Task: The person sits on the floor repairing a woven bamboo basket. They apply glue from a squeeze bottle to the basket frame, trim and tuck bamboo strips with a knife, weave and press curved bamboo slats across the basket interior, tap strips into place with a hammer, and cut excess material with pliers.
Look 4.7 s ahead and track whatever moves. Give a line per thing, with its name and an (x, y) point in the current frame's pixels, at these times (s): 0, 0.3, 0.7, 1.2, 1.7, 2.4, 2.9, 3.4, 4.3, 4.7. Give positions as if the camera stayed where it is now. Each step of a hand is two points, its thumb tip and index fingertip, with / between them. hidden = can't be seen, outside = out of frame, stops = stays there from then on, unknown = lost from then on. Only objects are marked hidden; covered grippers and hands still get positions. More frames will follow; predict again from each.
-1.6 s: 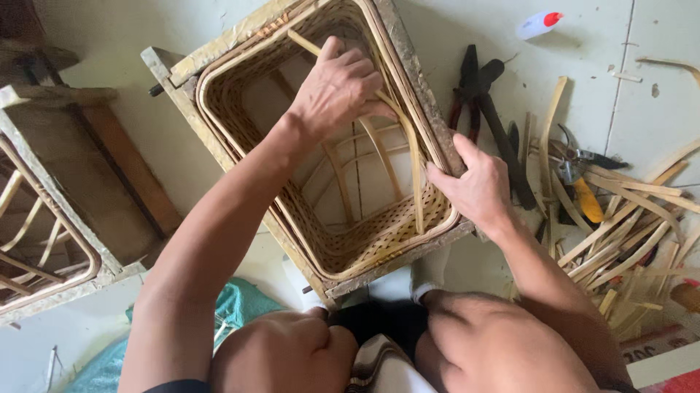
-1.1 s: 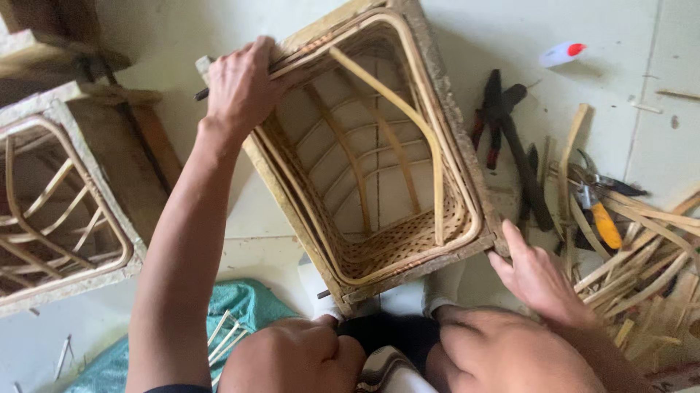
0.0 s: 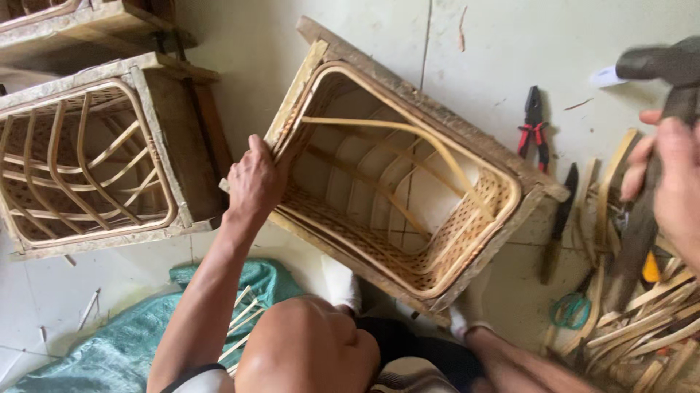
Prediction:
woven basket in wooden frame: (388, 175) (393, 175) (397, 172) (396, 167) (395, 161) (376, 165) (381, 172) (408, 184) (415, 172) (411, 170)
ball-peen hammer: (662, 147) (392, 212) (317, 227) (332, 220) (331, 210) (315, 118) (340, 85) (458, 126) (340, 138) (279, 110)
left hand: (290, 148)/(262, 152) (291, 160)/(267, 153) (288, 163)/(266, 152) (294, 156)/(273, 139) (304, 146)/(278, 129) (306, 139)/(287, 134) (304, 144)/(281, 142) (327, 157)/(302, 162) (307, 196)/(282, 173) (309, 193)/(287, 168)
right hand: (671, 130)/(645, 127) (410, 166)/(378, 184) (336, 170)/(308, 181) (356, 170)/(330, 180) (350, 166)/(329, 184) (357, 100)/(360, 109) (349, 72)/(359, 76) (487, 93)/(479, 102) (383, 157)/(378, 123) (306, 114)/(302, 91)

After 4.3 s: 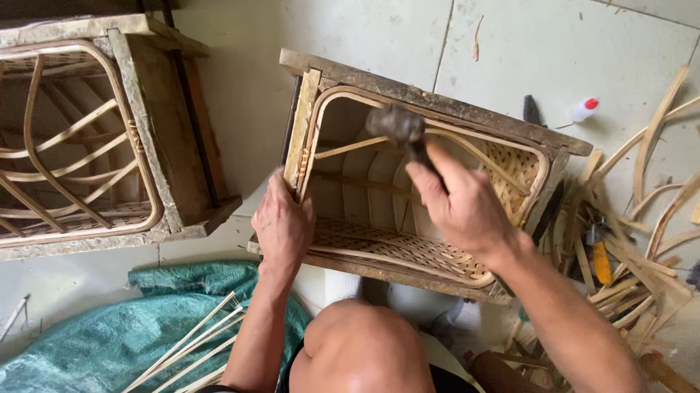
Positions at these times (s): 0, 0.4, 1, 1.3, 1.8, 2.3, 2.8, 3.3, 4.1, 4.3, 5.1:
woven basket in wooden frame: (421, 180) (417, 178) (408, 198) (371, 187) (375, 186) (369, 183) (389, 185) (367, 182) (377, 184) (377, 184) (366, 181)
ball-peen hammer: (432, 169) (343, 123) (675, 258) (627, 263) (624, 219) (628, 265) (572, 292) (503, 310) (492, 311) stops
red-handled pliers: (533, 115) (533, 115) (533, 115) (533, 115) (533, 115) (533, 115) (533, 115) (533, 115) (531, 149) (525, 194) (460, 321)
left hand: (309, 198)/(284, 172) (309, 194)/(287, 167) (418, 172)/(407, 121) (468, 149)/(464, 113) (463, 145)/(469, 107) (460, 149)/(462, 106) (479, 151)/(513, 104) (385, 275)/(414, 254) (479, 239)/(476, 233) (484, 241)/(481, 234) (487, 261)/(473, 252)
right hand: (415, 171)/(409, 136) (334, 118)/(327, 92) (647, 219)/(633, 216) (575, 217)/(569, 199) (559, 179)/(562, 159) (582, 229)/(571, 223) (530, 279)/(528, 259) (482, 301)/(493, 291) (515, 159)/(545, 141) (506, 212)/(524, 202) (430, 341)/(421, 311)

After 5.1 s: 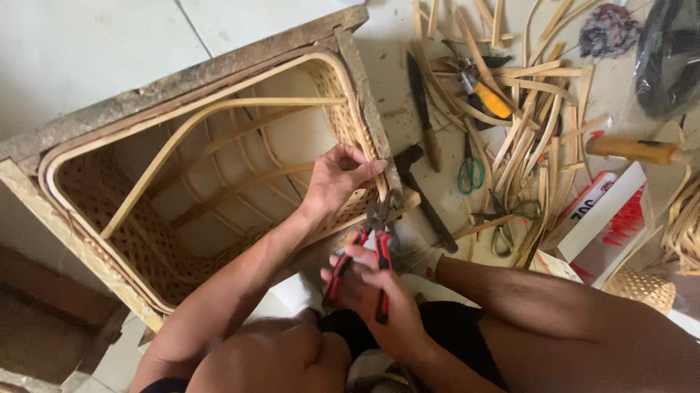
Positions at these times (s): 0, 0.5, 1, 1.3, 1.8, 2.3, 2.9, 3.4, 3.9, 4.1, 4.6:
woven basket in wooden frame: (208, 180) (207, 169) (210, 172) (213, 173) (226, 170) (225, 172) (244, 147) (252, 133) (243, 151) (243, 147) (242, 145)
red-handled pliers: (370, 240) (371, 241) (351, 209) (359, 216) (404, 192) (392, 177) (384, 117) (382, 94) (391, 77) (259, 152) (97, 171)
left hand: (378, 163)/(363, 164) (377, 163)/(364, 165) (357, 112)/(351, 120) (358, 124)/(353, 127) (293, 255)/(307, 217) (321, 242)/(321, 216) (124, 259)/(134, 234) (185, 278)/(169, 271) (114, 235)/(56, 236) (104, 160)/(39, 161) (105, 151)/(41, 146)
right hand: (367, 273)/(349, 252) (368, 271)/(354, 254) (356, 244)/(331, 222) (372, 251)/(348, 234) (468, 202)/(433, 164) (446, 163)/(418, 149) (433, 132)/(413, 108) (427, 120)/(402, 95) (434, 128)/(404, 107) (335, 179)/(301, 164) (183, 183)/(182, 174)

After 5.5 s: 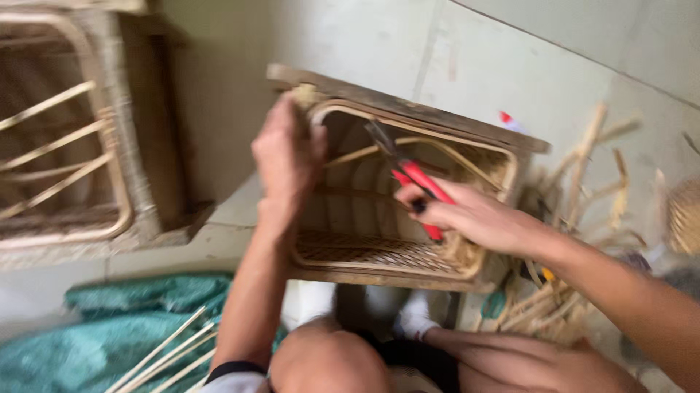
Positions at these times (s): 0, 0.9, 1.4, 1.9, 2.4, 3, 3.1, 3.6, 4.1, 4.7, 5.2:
woven basket in wooden frame: (399, 186) (340, 200) (333, 195) (374, 200) (333, 192) (362, 185) (368, 184) (377, 177) (387, 177) (362, 191) (330, 195)
red-handled pliers: (407, 172) (484, 222) (513, 232) (484, 210) stops
long curved bamboo strip: hidden (592, 170) (592, 170) (592, 170) (584, 171) (478, 148) (457, 166) (398, 175) (397, 174) (351, 180) (384, 182)
long curved bamboo strip: hidden hidden hidden hidden hidden (579, 158) (579, 158) (579, 158) (579, 158) (579, 158) (534, 166)
left hand: (319, 125)/(293, 92) (468, 166)/(442, 129) (442, 164)/(438, 125) (325, 164)/(332, 137) (270, 207)/(247, 186) (273, 212)/(245, 189) (277, 213)/(252, 185) (284, 207)/(258, 184) (284, 201)/(265, 172) (285, 209)/(285, 194) (243, 219)/(225, 193)
right hand: (426, 214)/(408, 197) (497, 247)/(474, 237) (500, 262)/(493, 257) (492, 221)/(494, 218) (540, 188)/(541, 178) (423, 133)/(414, 106) (379, 143)/(365, 114) (323, 178)/(302, 159) (319, 183)/(297, 171) (297, 199)/(278, 195) (565, 104)/(582, 91)

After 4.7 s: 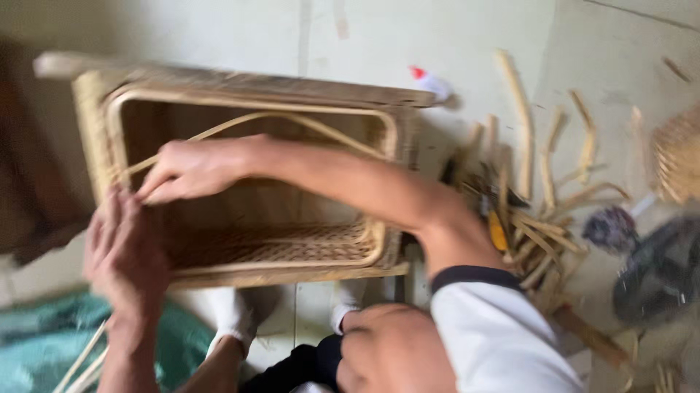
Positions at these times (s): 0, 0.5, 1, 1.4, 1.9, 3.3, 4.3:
woven basket in wooden frame: (252, 180) (235, 188) (258, 164) (273, 160) (270, 157) (234, 187) (247, 178)
long curved bamboo strip: (241, 169) (274, 183) stops
long curved bamboo strip: (523, 120) (448, 135) (346, 156) (231, 179) (259, 188) (268, 197) (268, 197)
short curved bamboo strip: hidden hidden hidden hidden hidden (496, 153) (379, 198)
left hand: (138, 214)/(133, 197) (118, 228)/(83, 204) (143, 239)/(98, 219) (153, 229)/(107, 211) (155, 227)/(108, 206) (265, 282)/(282, 235) (290, 280)/(299, 255)
right hand: (147, 202)/(132, 199) (484, 43)/(502, 23) unknown

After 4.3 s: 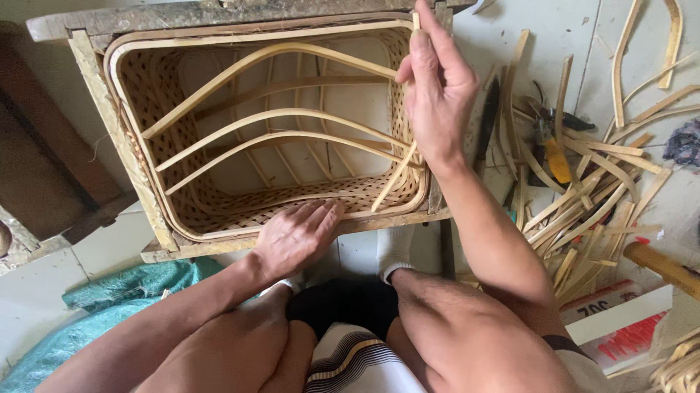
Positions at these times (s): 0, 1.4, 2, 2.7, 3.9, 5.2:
woven basket in wooden frame: (268, 126) (260, 134) (275, 125) (289, 129) (255, 128) (273, 119)
short curved bamboo strip: hidden (519, 99) (535, 126) (371, 121) (391, 108) (391, 108)
short curved bamboo strip: (618, 60) (618, 60) (618, 60) (618, 60) (618, 60) (612, 42)
left hand: (329, 230)/(335, 203) (341, 59)/(289, 16) (335, 87)/(338, 31) (301, 240)/(306, 206) (233, 240)/(238, 197) (264, 247)/(265, 210)
right hand: (417, 47)/(420, 13) (530, 42)/(529, 42) (574, 28)/(549, 50) (362, 76)/(361, 42) (523, 94)/(531, 84) (596, 27)/(639, 5)

